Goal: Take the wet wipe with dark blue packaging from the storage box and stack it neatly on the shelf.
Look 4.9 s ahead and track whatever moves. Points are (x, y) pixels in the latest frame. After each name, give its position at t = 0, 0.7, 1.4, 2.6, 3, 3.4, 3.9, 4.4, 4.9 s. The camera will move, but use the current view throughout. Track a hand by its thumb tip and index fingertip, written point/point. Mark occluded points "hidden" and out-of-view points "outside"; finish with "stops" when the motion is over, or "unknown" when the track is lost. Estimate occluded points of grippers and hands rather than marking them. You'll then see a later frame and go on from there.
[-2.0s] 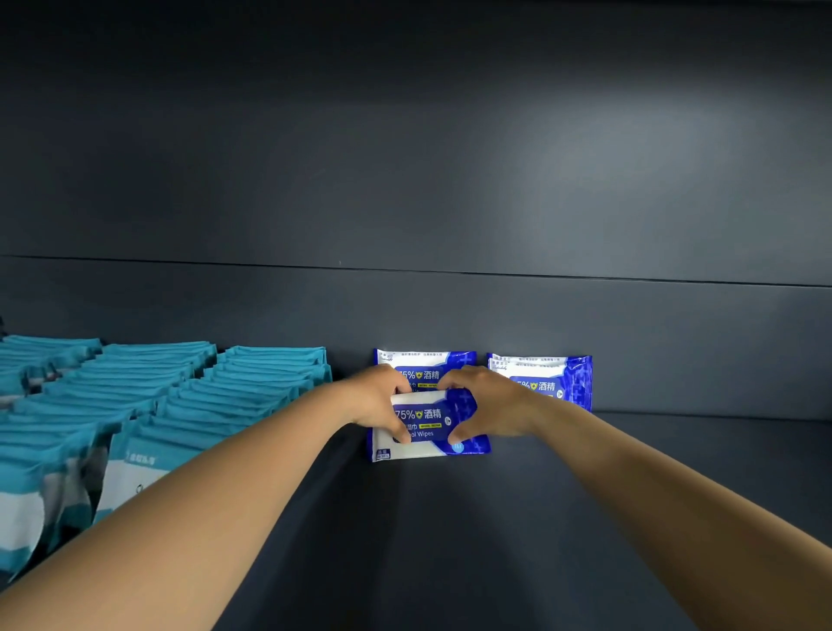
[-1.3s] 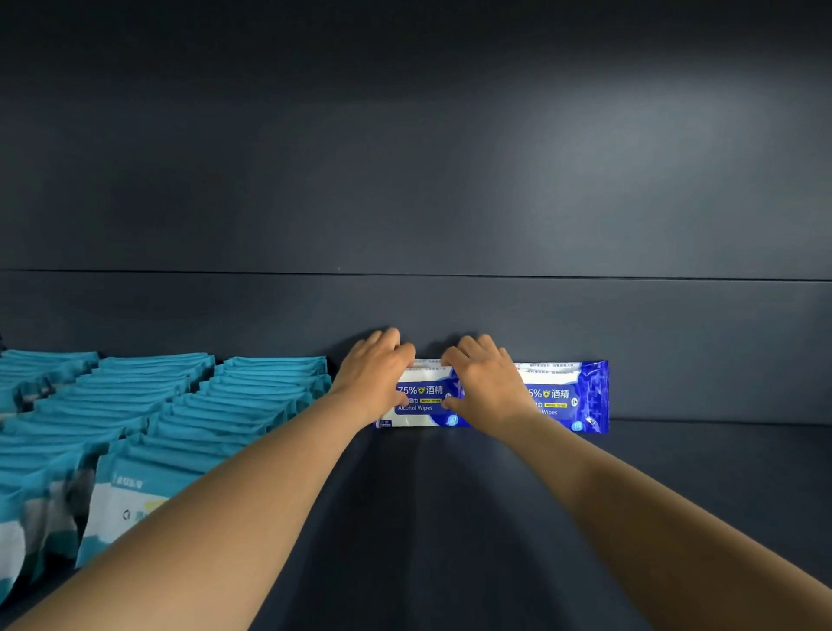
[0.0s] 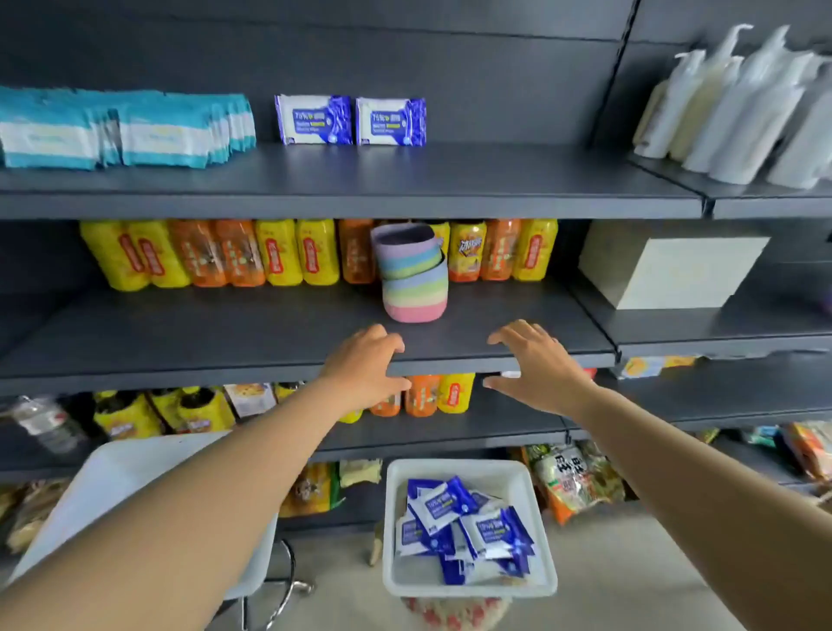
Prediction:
dark blue wet wipe pack: (442, 503) (452, 495) (442, 503) (259, 204) (225, 101) (277, 110) (303, 119) (299, 103) (309, 112)
dark blue wet wipe pack: (495, 532) (490, 529) (491, 535) (370, 231) (304, 105) (324, 101) (339, 123) (327, 124) (305, 124)
left hand: (413, 378)/(403, 347) (449, 512)/(431, 494) (442, 511)/(427, 505) (254, 202)/(258, 194) (223, 97)/(232, 90) (279, 101)/(282, 89) (292, 107)/(298, 99) (283, 104)/(290, 87) (289, 102)/(289, 91)
right hand: (482, 378)/(487, 337) (496, 531)/(492, 502) (489, 526)/(490, 516) (381, 217)/(374, 206) (322, 112)/(322, 96) (332, 106)/(331, 95) (340, 110)/(341, 104) (326, 104)/(328, 99) (311, 108)/(310, 78)

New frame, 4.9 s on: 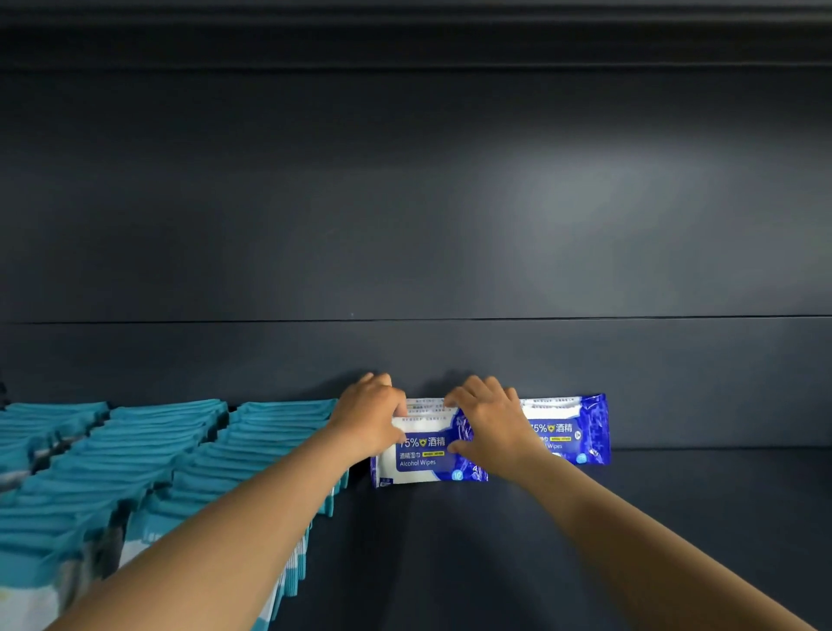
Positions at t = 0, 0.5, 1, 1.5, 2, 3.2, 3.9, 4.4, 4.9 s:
dark blue wet wipe pack: (428, 450) (440, 496) stops
dark blue wet wipe pack: outside outside outside outside outside outside hidden hidden (569, 591)
dark blue wet wipe pack: outside outside outside outside outside outside outside outside (741, 540)
left hand: (409, 426)/(408, 405) (462, 505)/(443, 435) unknown
right hand: (442, 435)/(441, 389) (523, 506)/(529, 435) unknown

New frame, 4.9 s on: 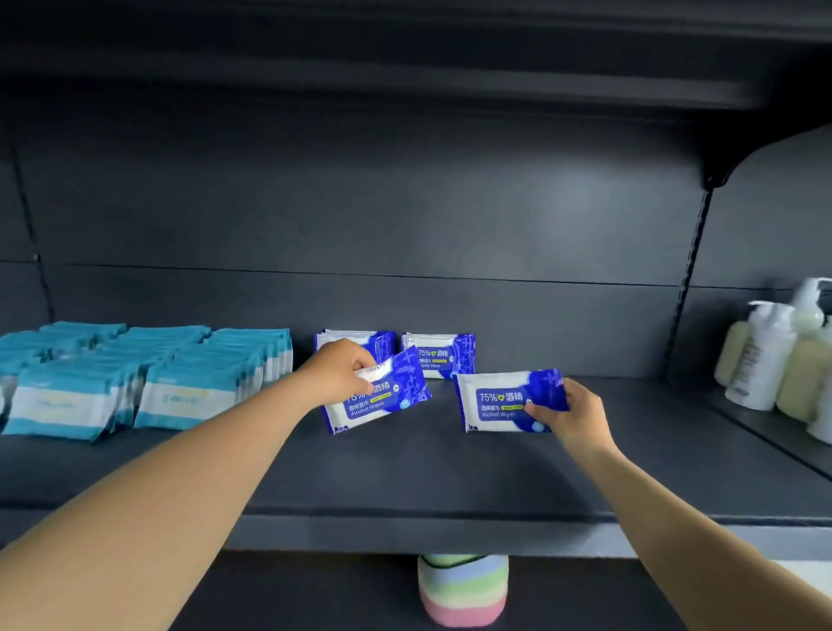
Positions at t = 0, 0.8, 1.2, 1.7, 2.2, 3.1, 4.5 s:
dark blue wet wipe pack: (345, 387) (345, 387) (345, 387) (345, 387) (345, 387) (340, 391) (358, 420)
dark blue wet wipe pack: (376, 392) (434, 361) (443, 340) hidden hidden hidden hidden
dark blue wet wipe pack: (510, 401) (508, 386) (451, 367) (438, 363) stops
left hand: (370, 390)/(359, 379) (435, 348)/(444, 338) (428, 364)/(440, 340) (427, 359)/(424, 330) (368, 372)/(369, 352) (334, 391)/(336, 378) (433, 519)/(415, 462)
right hand: (527, 409)/(534, 398) (520, 391)/(523, 382) (463, 368)/(467, 357) (446, 361)/(466, 333) (439, 356)/(453, 329) (349, 392)/(354, 375) (524, 553)/(514, 483)

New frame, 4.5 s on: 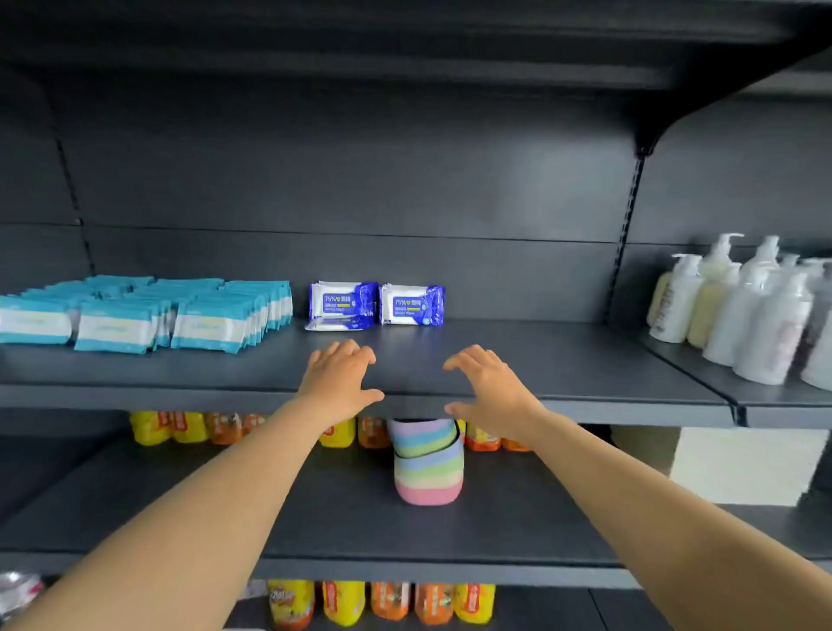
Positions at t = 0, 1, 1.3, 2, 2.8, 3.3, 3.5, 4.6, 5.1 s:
dark blue wet wipe pack: hidden outside outside outside (332, 424) (286, 318) (308, 299) (411, 299) (404, 297)
dark blue wet wipe pack: hidden outside outside outside (476, 442) (413, 343) (421, 346) (446, 315) (432, 312)
left hand: (386, 387)/(376, 354) outside outside outside (323, 420)/(310, 406) (285, 326)/(277, 306) (309, 305)/(305, 291) (407, 305)/(382, 284) (346, 319)/(346, 301)
right hand: (444, 404)/(442, 364) outside outside outside (482, 438)/(481, 434) (419, 342)/(421, 337) (426, 344)/(428, 340) (448, 312)/(449, 311) (436, 313)/(436, 309)

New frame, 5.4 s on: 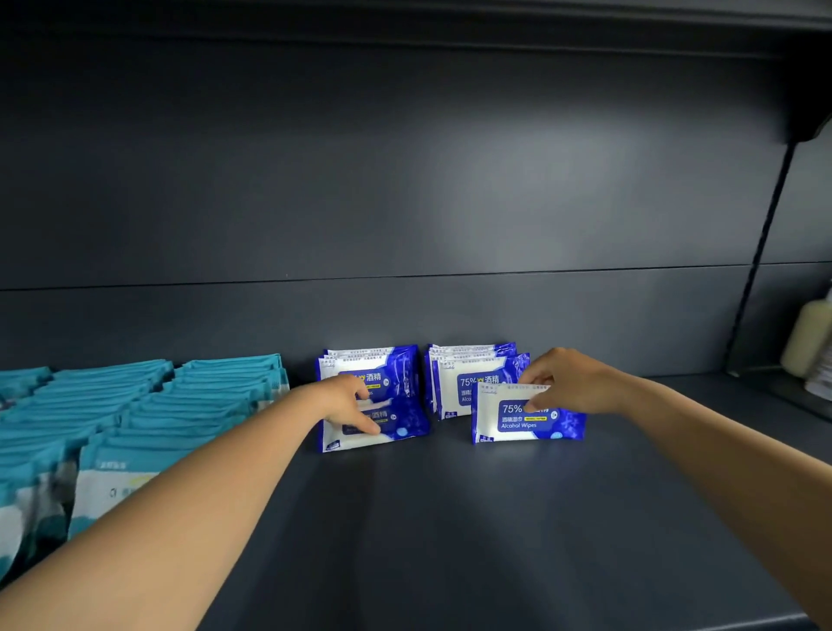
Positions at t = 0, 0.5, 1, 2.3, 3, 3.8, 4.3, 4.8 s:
dark blue wet wipe pack: (373, 424) (366, 390) (355, 387) hidden hidden hidden hidden hidden
dark blue wet wipe pack: (526, 412) (515, 412) (417, 408) (362, 401) (363, 388) stops
left hand: (380, 429)/(365, 400) (362, 380)/(362, 363) (335, 376)/(360, 358) (348, 405)/(354, 362) (397, 481)/(390, 412) outside outside outside
right hand: (525, 407)/(525, 400) (522, 404)/(513, 394) (426, 399)/(419, 394) (365, 393)/(368, 348) (468, 483)/(475, 413) outside outside outside

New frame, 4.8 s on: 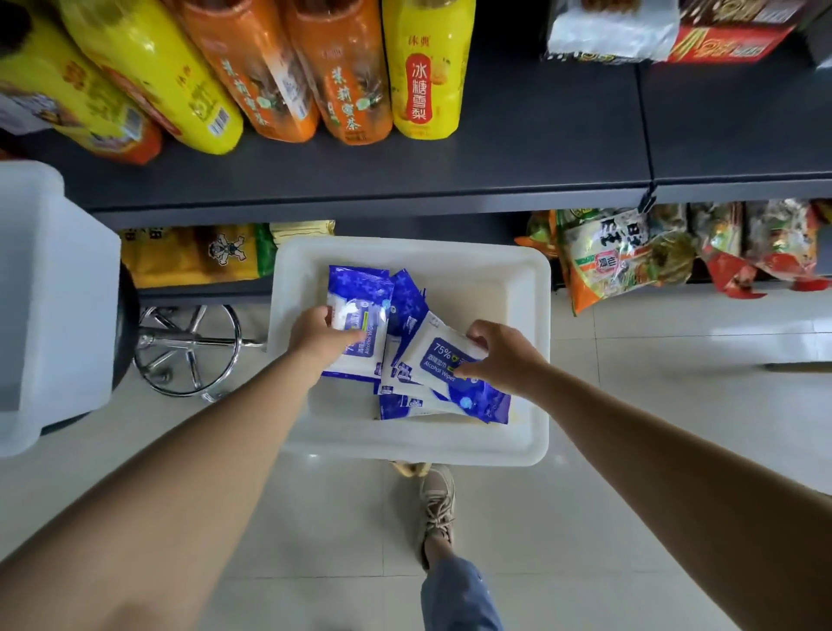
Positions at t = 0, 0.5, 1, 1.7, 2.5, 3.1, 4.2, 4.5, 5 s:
dark blue wet wipe pack: (356, 323) (234, 297) hidden hidden hidden hidden hidden hidden hidden
dark blue wet wipe pack: (450, 366) (388, 319) hidden hidden hidden hidden hidden hidden hidden
left hand: (366, 333)/(350, 322) (233, 310)/(209, 306) unknown
right hand: (450, 371)/(464, 346) (407, 315)/(419, 292) unknown

